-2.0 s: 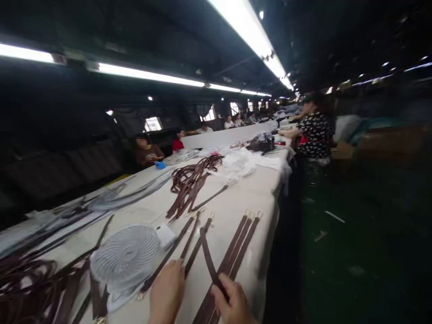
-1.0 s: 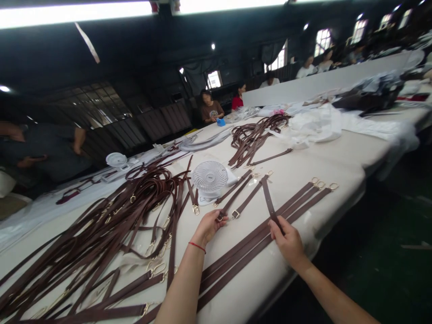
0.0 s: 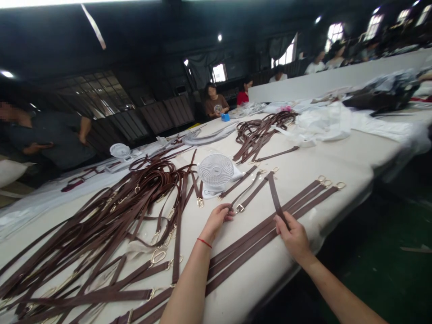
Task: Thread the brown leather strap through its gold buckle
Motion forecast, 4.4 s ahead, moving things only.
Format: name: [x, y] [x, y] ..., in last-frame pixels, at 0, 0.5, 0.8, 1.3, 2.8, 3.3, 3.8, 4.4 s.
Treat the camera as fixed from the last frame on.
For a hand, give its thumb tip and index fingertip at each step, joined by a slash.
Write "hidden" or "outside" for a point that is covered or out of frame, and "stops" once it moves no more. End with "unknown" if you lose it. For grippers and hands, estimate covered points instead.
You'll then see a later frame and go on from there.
brown leather strap: [277, 202] [276, 202] [276, 201] [285, 243] [297, 247] [300, 247] [293, 242] [303, 226]
short brown strap with gold buckle: [243, 192] [242, 194] [245, 195] [256, 203] [273, 214] stops
left hand: [228, 209]/[231, 205] [228, 204]/[232, 208] [238, 211]/[242, 212] [256, 223]/[260, 223] [299, 246]/[293, 243] [307, 253]/[303, 250] [305, 247]/[299, 246] [307, 245]/[292, 241]
right hand: [277, 218]/[280, 227] [277, 218]/[280, 228] [280, 215]/[275, 220] [306, 262]/[296, 267] [308, 263]/[302, 264] [313, 265]/[310, 269] [316, 268]/[316, 275] [303, 242]/[303, 245]

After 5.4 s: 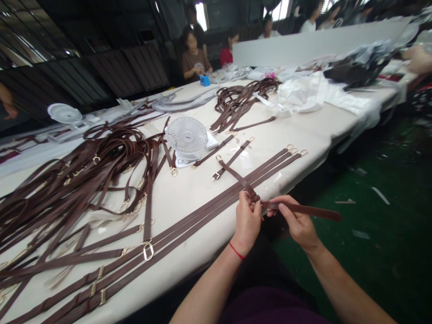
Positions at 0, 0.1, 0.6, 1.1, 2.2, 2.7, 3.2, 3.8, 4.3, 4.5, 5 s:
brown leather strap: [297, 209] [297, 211] [301, 214] [297, 215] [275, 188] [266, 211] [257, 209] [254, 217] [249, 210] [249, 217] [253, 208]
short brown strap with gold buckle: [239, 179] [239, 178] [240, 179] [241, 180] [243, 184] [236, 180] [233, 181] [232, 186] [227, 181] [229, 183] [230, 184]
left hand: [261, 201]/[255, 200] [262, 201]/[256, 199] [263, 204]/[258, 200] [262, 203]/[257, 201] [263, 206]/[267, 205] [253, 197]/[257, 197] [253, 202]/[257, 206] [245, 203]/[250, 210] [243, 198]/[246, 197] [242, 200]/[245, 198] [246, 198]/[248, 198]
right hand: [282, 205]/[273, 203] [283, 206]/[274, 203] [287, 209]/[278, 207] [282, 210]/[274, 208] [275, 194]/[271, 193] [269, 209]/[275, 223] [258, 204]/[262, 215] [251, 199]/[250, 200] [251, 216]/[249, 217] [258, 227]/[259, 231] [260, 215]/[258, 216]

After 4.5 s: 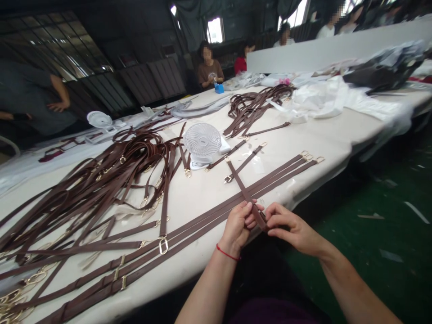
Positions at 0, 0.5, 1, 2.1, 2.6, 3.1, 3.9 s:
brown leather strap: [261, 221] [265, 212] [264, 198] [249, 210] [247, 209] [244, 205] [252, 200]
short brown strap with gold buckle: [241, 185] [242, 187] [242, 186] [248, 188] [252, 187] [252, 183] [254, 186]
left hand: [254, 203]/[257, 202] [258, 201]/[260, 202] [259, 200]/[261, 205] [268, 207]/[265, 206] [266, 206]/[265, 219] [266, 207]/[261, 212] [273, 220]/[272, 212]
right hand: [270, 230]/[271, 234] [273, 219]/[270, 220] [263, 218]/[258, 211] [269, 216]/[264, 226] [266, 218]/[265, 229] [268, 218]/[267, 228] [269, 215]/[264, 224]

